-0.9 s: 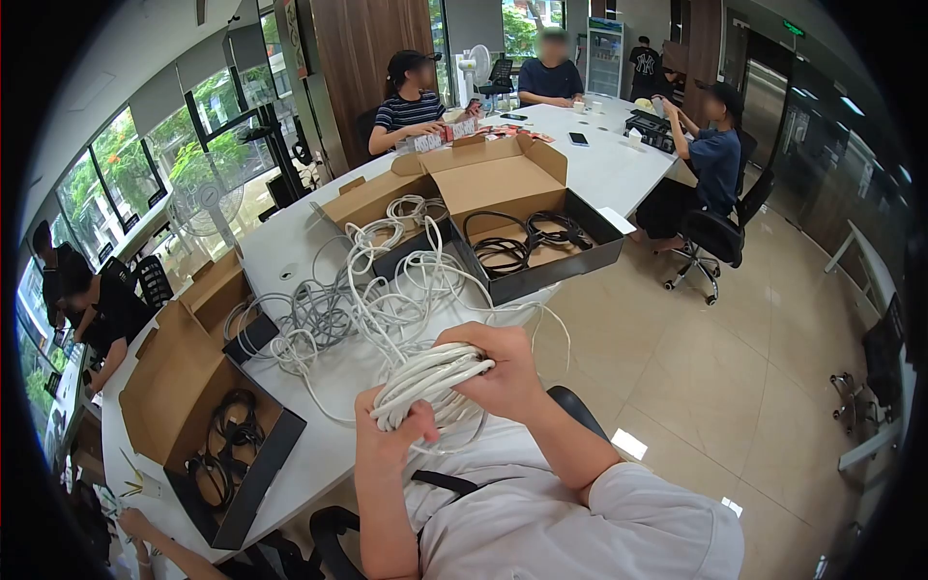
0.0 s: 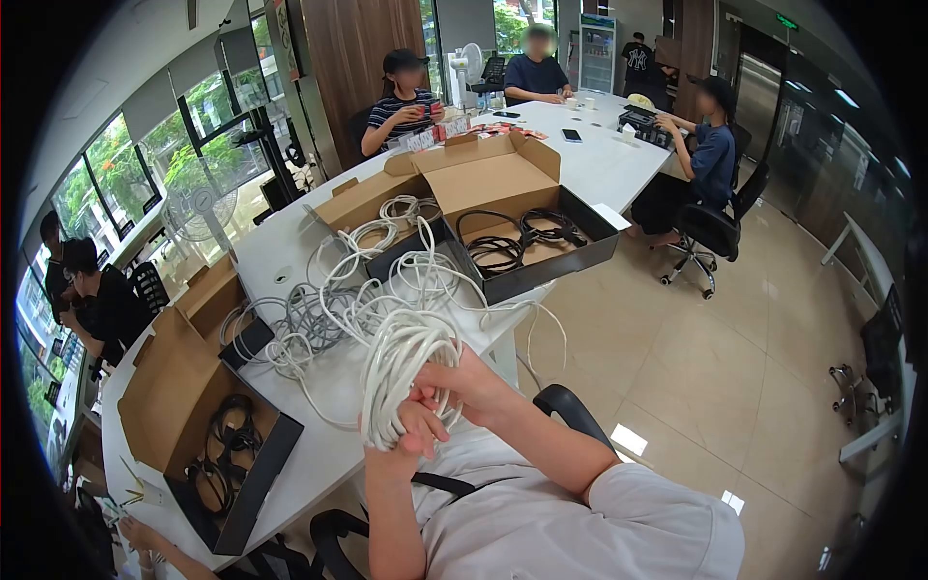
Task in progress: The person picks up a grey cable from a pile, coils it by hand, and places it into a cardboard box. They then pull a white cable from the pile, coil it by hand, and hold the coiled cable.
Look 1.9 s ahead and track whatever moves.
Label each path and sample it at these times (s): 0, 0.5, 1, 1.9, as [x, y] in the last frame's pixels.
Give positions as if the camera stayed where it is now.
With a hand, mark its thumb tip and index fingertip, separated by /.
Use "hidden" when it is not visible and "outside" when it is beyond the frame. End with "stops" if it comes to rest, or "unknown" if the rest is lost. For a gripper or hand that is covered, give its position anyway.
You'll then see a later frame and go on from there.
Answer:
white cable: [407, 373] [384, 371] [292, 403] [286, 410]
left hand: [411, 445]/[418, 396] [360, 412]/[373, 415] [267, 439]/[286, 460] [259, 438]/[274, 461]
right hand: [414, 369]/[410, 363] [392, 385]/[395, 377] [412, 356]/[413, 356] [476, 275]/[461, 263]

